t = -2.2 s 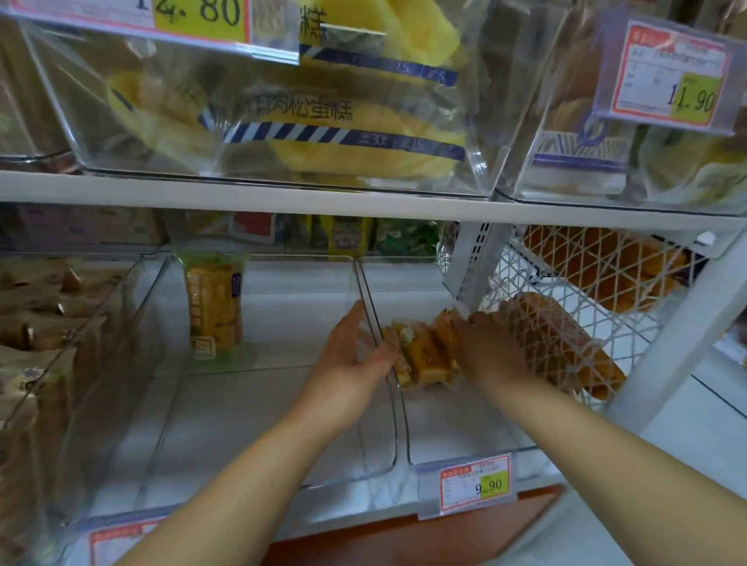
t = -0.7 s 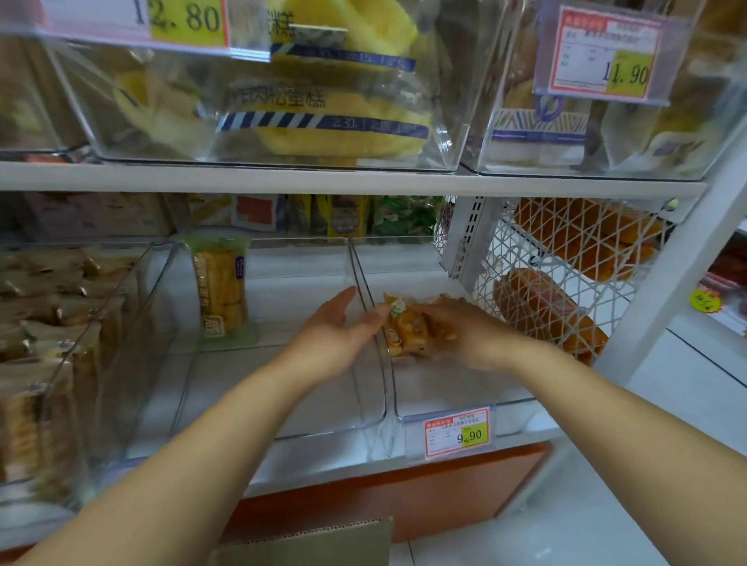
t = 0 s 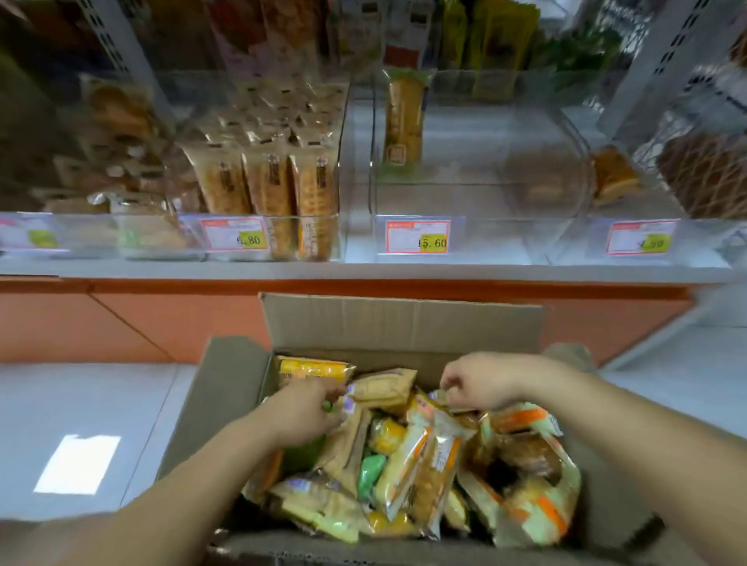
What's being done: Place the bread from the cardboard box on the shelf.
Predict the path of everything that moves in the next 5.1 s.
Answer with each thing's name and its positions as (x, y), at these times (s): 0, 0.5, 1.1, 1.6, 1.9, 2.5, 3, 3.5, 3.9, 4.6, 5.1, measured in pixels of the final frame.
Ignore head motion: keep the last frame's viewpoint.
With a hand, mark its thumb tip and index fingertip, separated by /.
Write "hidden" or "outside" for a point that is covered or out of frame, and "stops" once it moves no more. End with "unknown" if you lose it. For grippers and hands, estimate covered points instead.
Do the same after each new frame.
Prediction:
pale waffle bread packet: (403, 467) (401, 463) (398, 451) (396, 430) (381, 426) (342, 351) (316, 310) (233, 255) (105, 63) (131, 142) (138, 149)
golden waffle bread packet: (437, 476) (429, 478) (431, 458) (434, 438) (419, 449) (367, 383) (324, 372) (181, 330) (96, 258) (93, 246) (87, 230)
left hand: (348, 418)/(351, 394) (389, 455)/(389, 431) (416, 448)/(403, 421) (404, 446)/(411, 413) (394, 443)/(395, 386) (343, 352)/(350, 363) (316, 316)/(316, 318) (256, 247)/(256, 246) (157, 197)/(145, 171) (165, 201)/(156, 163) (161, 182)/(145, 141)
right hand: (439, 400)/(445, 397) (426, 445)/(427, 436) (434, 431)/(428, 413) (437, 400)/(428, 399) (421, 398)/(401, 370) (382, 392)/(387, 346) (376, 348)/(370, 303) (266, 308)/(275, 292) (176, 150)/(196, 122) (191, 130)/(210, 102) (202, 144)/(222, 115)

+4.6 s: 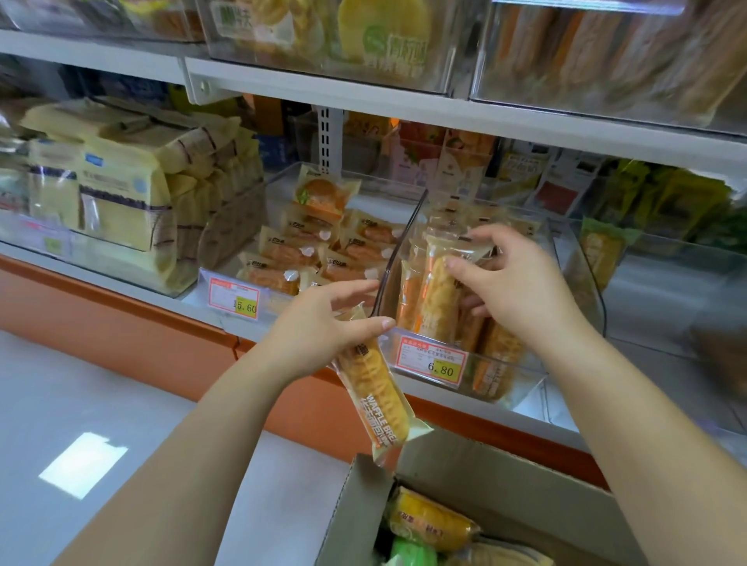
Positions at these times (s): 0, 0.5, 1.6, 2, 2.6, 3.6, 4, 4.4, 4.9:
pale waffle bread packet: (441, 292) (439, 298) (441, 305) (441, 307) (442, 319) stops
golden waffle bread packet: (373, 385) (388, 378) (504, 321) (500, 323) (498, 336) stops
left hand: (392, 320)/(379, 274) (399, 305)/(385, 257) (451, 280)/(451, 238) (455, 277)/(457, 243) (424, 271)/(428, 250) (424, 256)/(437, 231) (431, 256)/(433, 229) (478, 273)/(471, 226) (502, 291)/(496, 250)
right hand: (439, 262)/(460, 239) (443, 276)/(461, 250) (485, 295)/(520, 242) (496, 286)/(501, 265) (504, 306)/(497, 287) (466, 270)/(442, 224) (461, 304)/(440, 263) (513, 288)/(496, 250) (487, 274)/(482, 265)

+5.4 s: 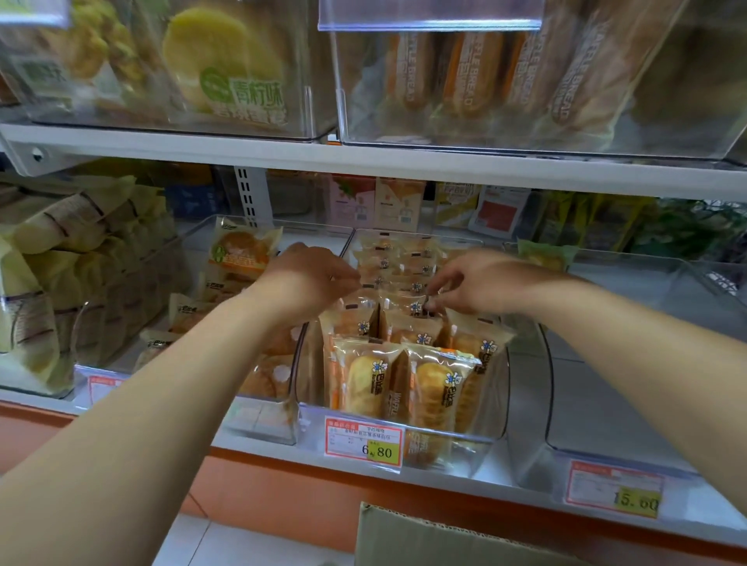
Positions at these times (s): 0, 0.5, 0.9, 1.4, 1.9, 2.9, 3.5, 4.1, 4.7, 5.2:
left hand: (361, 280)/(361, 275) (362, 258)/(363, 269) (368, 272)/(372, 268) (366, 239)/(371, 233) (368, 232)/(372, 229) outside outside outside outside outside
right hand: (423, 299)/(418, 289) (429, 271)/(424, 271) (430, 282)/(425, 278) (433, 254)/(430, 249) (425, 255)/(422, 248) outside outside outside outside outside

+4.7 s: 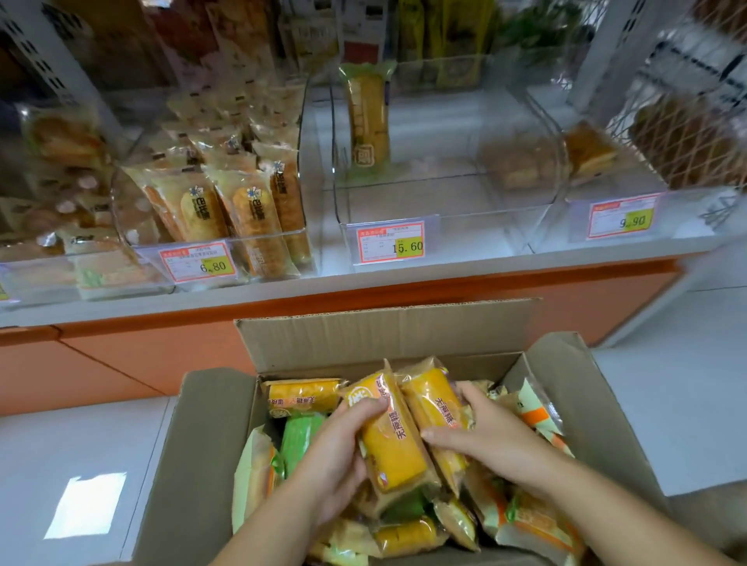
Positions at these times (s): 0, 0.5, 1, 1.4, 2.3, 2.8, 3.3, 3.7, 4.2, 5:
yellow cake packet with orange label: (389, 441) (482, 323) (497, 133) (489, 154) (637, 165) (594, 189) (588, 183) stops
yellow cake packet with orange label: (438, 420) (536, 320) (611, 161) (551, 203) (551, 218) stops
yellow cake packet with orange label: hidden hidden hidden hidden hidden hidden (370, 467) (370, 467) (368, 464) (386, 439)
left hand: (393, 405)/(397, 396) (506, 277)/(498, 272) (507, 83)/(494, 94) (506, 110)/(486, 124) (588, 133)/(564, 86) (586, 139)/(561, 99) (425, 359)/(432, 349) (368, 470)/(367, 426) (380, 469)/(377, 424) (397, 428)/(396, 411)
right hand: (418, 425)/(429, 394) (544, 296)/(535, 270) (590, 159)/(598, 135) (547, 202)/(543, 192) (612, 171)/(620, 162) (590, 205)/(587, 191) (554, 307)/(536, 315) (483, 405)/(478, 397) (479, 439)/(469, 409) (410, 385)/(397, 409)

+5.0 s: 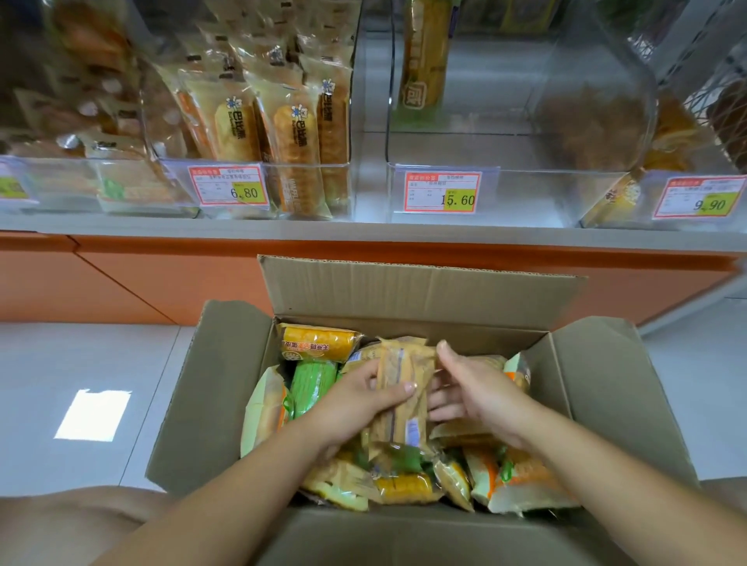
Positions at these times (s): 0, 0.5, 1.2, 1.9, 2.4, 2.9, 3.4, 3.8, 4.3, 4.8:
yellow cake packet with orange label: (399, 397) (358, 398) (366, 382) (377, 385) (405, 372) (421, 378) (480, 313) (704, 29) (590, 78) (629, 70)
yellow cake packet with green label: (405, 488) (389, 489) (443, 464) (425, 372) (467, 378) (520, 350) (635, 284) outside outside outside
left hand: (413, 388)/(413, 372) (378, 371)/(373, 369) (381, 365)/(391, 377) (393, 383)/(422, 377) (412, 328)/(439, 350) (429, 337)/(451, 356) (520, 308)/(510, 307) outside (627, 32)/(627, 51) (678, 24)/(661, 48)
right hand: (432, 348)/(415, 370) (406, 502)/(394, 461) (455, 466)/(433, 420) (429, 391)/(446, 344) (458, 366)/(448, 347) (512, 339)/(515, 320) (611, 288)/(672, 237) outside outside outside/(720, 103)

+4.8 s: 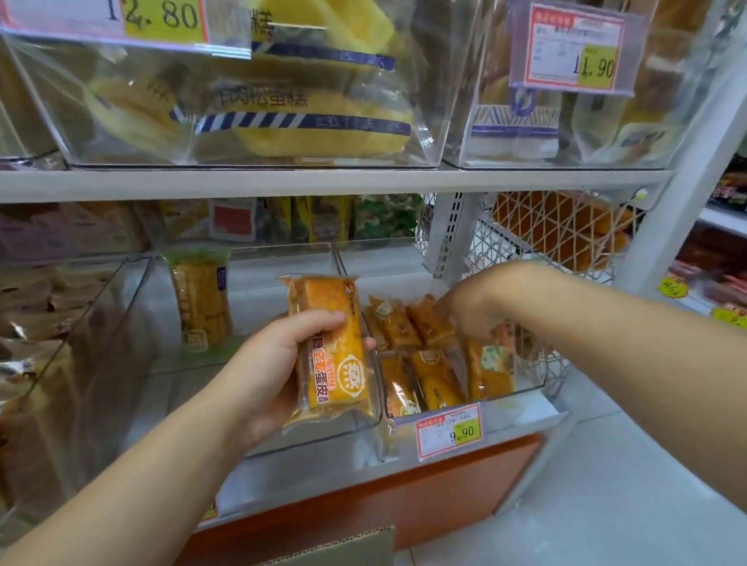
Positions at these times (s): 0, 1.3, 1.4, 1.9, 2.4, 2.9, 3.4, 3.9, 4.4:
yellow cake packet with orange label: (330, 350) (326, 368) (329, 369) (333, 370) (335, 376) (361, 350) (437, 288) (381, 308) (379, 320)
yellow cake packet with green label: (489, 362) (473, 370) (475, 380) (465, 376) (468, 374) stops
left hand: (346, 322)/(360, 320) (346, 340)/(362, 337) (347, 341)/(364, 340) (351, 343)/(367, 341) (350, 347)/(365, 345) (378, 322)/(387, 312) (407, 334)/(365, 266) (403, 347)/(372, 284) (391, 376)/(356, 298)
right hand: (483, 335)/(453, 318) (453, 361)/(425, 329) (449, 363)/(424, 345) (463, 387)/(439, 352) (470, 394)/(439, 355) (392, 375)/(380, 303) (412, 299)/(426, 286) (372, 297)/(378, 286) (387, 296)/(389, 272)

